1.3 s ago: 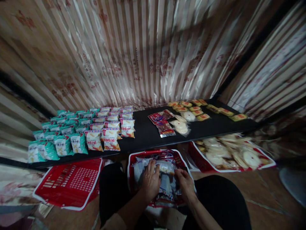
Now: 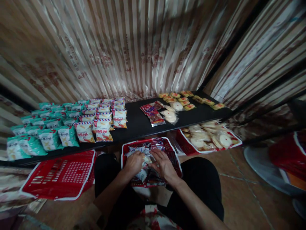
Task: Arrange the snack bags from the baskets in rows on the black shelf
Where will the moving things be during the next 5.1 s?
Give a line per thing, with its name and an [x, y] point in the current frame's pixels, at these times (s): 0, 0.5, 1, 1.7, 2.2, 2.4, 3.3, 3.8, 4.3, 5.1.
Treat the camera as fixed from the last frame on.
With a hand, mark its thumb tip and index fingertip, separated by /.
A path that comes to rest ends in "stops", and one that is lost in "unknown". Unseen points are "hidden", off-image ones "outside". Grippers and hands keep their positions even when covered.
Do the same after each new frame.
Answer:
white snack bag with striped edges: [146, 160] [149, 158] [145, 158] [142, 144] [124, 125] [122, 125] stops
left hand: [142, 160]/[146, 158] [145, 160]/[144, 150] [141, 155]/[140, 147] [133, 145]/[127, 136] [124, 146]/[124, 138] [119, 145]/[121, 137] [125, 150]/[130, 148] [131, 169]/[134, 167] [138, 161]/[134, 154] [139, 161]/[134, 153]
right hand: [152, 163]/[149, 153] [153, 161]/[150, 156] [149, 164]/[146, 156] [142, 150]/[142, 145] [124, 130]/[127, 124] [123, 130]/[125, 124] [137, 139]/[138, 133] [156, 163]/[154, 160] [151, 167]/[148, 166] [153, 163]/[150, 159]

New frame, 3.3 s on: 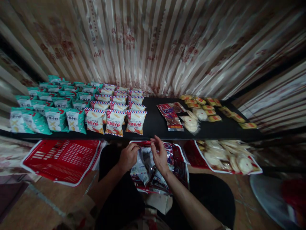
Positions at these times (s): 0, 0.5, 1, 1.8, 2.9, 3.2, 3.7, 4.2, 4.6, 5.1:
white snack bag with striped edges: hidden [151, 162] [154, 162] [153, 163] [164, 171] [171, 175] [175, 169] [178, 146] [172, 122] [158, 102]
left hand: [136, 152]/[141, 150] [137, 172]/[140, 170] [145, 165]/[142, 155] [148, 166]/[143, 156] [161, 166]/[161, 161] [169, 176]/[165, 171] [171, 174]/[165, 166] [178, 154]/[171, 148] [168, 129]/[164, 125] [161, 113]/[156, 107]
right hand: [153, 144]/[155, 137] [165, 172]/[162, 168] [159, 175]/[155, 173] [162, 172]/[158, 165] [177, 169]/[177, 170] [185, 172]/[184, 171] [188, 177]/[181, 171] [189, 153]/[181, 148] [177, 125]/[174, 124] [159, 106]/[160, 106]

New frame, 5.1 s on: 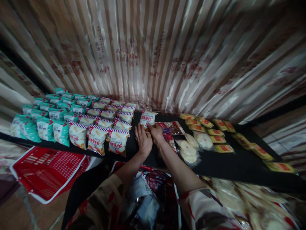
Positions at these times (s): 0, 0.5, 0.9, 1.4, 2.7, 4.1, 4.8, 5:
white snack bag with striped edges: [148, 119] [145, 114] [144, 112] stops
white snack bag with striped edges: hidden hidden hidden hidden [142, 201] [139, 211] [135, 194] [136, 192]
left hand: [147, 133]/[144, 125] [144, 125]/[141, 119] [143, 120]/[142, 116] [144, 118]/[143, 116] [135, 208]/[137, 188] outside/[133, 206] [124, 201]/[130, 197] [127, 203]/[129, 198]
right hand: [148, 124]/[149, 125] [146, 119]/[148, 118] [145, 115]/[148, 111] [145, 115]/[148, 111] [153, 219]/[147, 201] [150, 203]/[153, 205] [145, 212]/[148, 205] [142, 209]/[145, 199]

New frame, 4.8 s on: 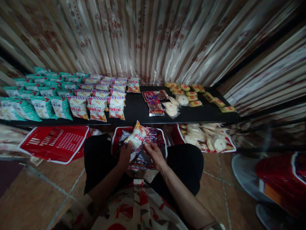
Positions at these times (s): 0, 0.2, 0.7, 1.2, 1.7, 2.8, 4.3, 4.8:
white snack bag with striped edges: [137, 138] [137, 136] [137, 148] [139, 141] [144, 125] [136, 87] [132, 89] [132, 89]
left hand: [130, 142]/[133, 142] [132, 142]/[133, 142] [132, 148]/[134, 145] [132, 139]/[133, 131] [138, 137]/[137, 130] [137, 98]/[136, 95] unknown
right hand: [145, 144]/[146, 143] [143, 143]/[144, 141] [142, 151]/[139, 138] [143, 149]/[140, 142] [145, 131]/[144, 128] [136, 94]/[138, 92] [145, 121]/[145, 117] [144, 134]/[143, 131]

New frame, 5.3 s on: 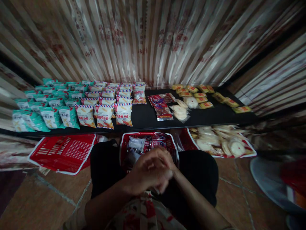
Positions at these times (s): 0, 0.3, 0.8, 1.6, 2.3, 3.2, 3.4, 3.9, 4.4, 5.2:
white snack bag with striped edges: [154, 162] [154, 163] [154, 161] [153, 160] [146, 145] [152, 143] [151, 138] [151, 111] [144, 99] [142, 97]
left hand: [156, 166]/[158, 170] [146, 156]/[143, 159] [146, 158]/[145, 159] [148, 166]/[150, 154] [142, 141]/[140, 143] [148, 147]/[147, 141] [148, 141]/[147, 136] [147, 121]/[143, 113] [147, 114]/[144, 107] [145, 112]/[142, 105]
right hand: [156, 150]/[154, 147] [157, 156]/[157, 152] [155, 157]/[160, 150] [153, 150]/[152, 157] [149, 155]/[148, 145] [154, 149]/[151, 145] [155, 144]/[151, 139] [153, 116]/[152, 117] [146, 104]/[146, 105] [143, 102]/[145, 97]

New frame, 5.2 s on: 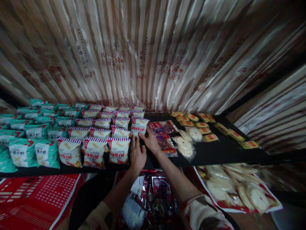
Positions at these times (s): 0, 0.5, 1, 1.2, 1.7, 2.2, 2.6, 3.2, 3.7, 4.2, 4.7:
white snack bag with striped edges: [133, 213] [133, 213] [133, 213] [133, 213] [132, 214] [137, 211] [146, 209] [150, 203] [144, 200] [143, 209] [152, 201]
left hand: [143, 147]/[139, 137] [143, 146]/[139, 137] [146, 173]/[151, 172] [142, 200]/[148, 197] [128, 220]/[130, 207] [129, 211]/[132, 205] [136, 210]/[139, 215] outside/[138, 204] [137, 216]/[136, 198] [142, 219]/[146, 203] [145, 206]/[144, 183]
right hand: [141, 134]/[143, 127] [139, 134]/[141, 127] [155, 151]/[154, 145] [157, 175]/[154, 170] [141, 225]/[138, 213] [148, 210]/[145, 204] [157, 204]/[157, 206] [164, 199]/[169, 203] [159, 215]/[162, 217] outside/[155, 202] outside/[150, 207]

